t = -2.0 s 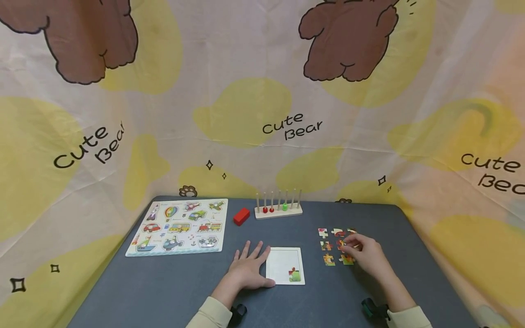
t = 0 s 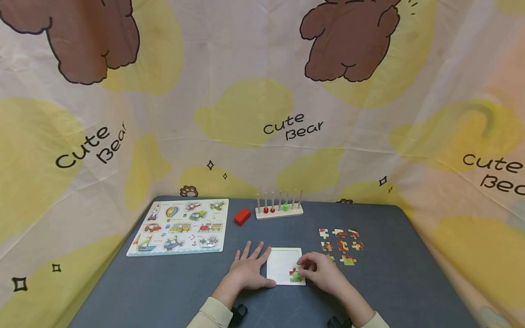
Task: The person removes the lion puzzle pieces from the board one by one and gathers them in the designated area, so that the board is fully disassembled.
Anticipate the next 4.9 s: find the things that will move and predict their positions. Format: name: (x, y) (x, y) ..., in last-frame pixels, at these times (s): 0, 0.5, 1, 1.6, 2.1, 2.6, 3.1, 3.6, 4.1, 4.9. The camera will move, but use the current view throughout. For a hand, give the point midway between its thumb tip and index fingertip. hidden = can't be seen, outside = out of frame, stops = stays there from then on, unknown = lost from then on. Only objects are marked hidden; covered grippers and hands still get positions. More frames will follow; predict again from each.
green and red jigsaw piece: (295, 275) (295, 275) (295, 274) (303, 270) (319, 261) (330, 258) (345, 255) (358, 255) (366, 258) hidden
right hand: (294, 270) (290, 276) (290, 277) (298, 265) (314, 258) (325, 253) (340, 250) (353, 249) (360, 253) unknown

